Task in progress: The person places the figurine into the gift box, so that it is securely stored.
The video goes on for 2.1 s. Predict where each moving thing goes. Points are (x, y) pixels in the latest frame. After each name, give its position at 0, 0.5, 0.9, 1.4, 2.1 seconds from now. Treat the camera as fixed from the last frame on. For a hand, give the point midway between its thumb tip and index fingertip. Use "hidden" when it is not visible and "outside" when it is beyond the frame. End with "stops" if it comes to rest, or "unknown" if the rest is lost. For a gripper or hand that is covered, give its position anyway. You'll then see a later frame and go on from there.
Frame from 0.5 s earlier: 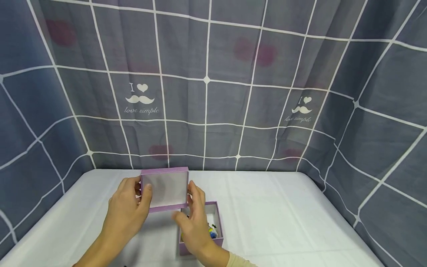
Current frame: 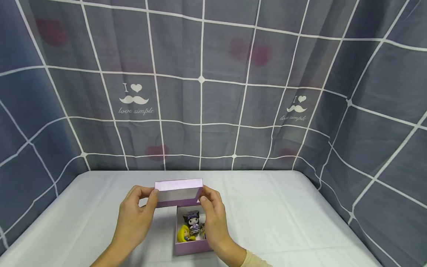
purple gift box lid: (179, 193) (192, 197) (194, 200) (196, 211) (196, 219)
left hand: (153, 194) (169, 201) (172, 216) (173, 233) (172, 242)
right hand: (198, 193) (209, 199) (212, 213) (215, 228) (216, 236)

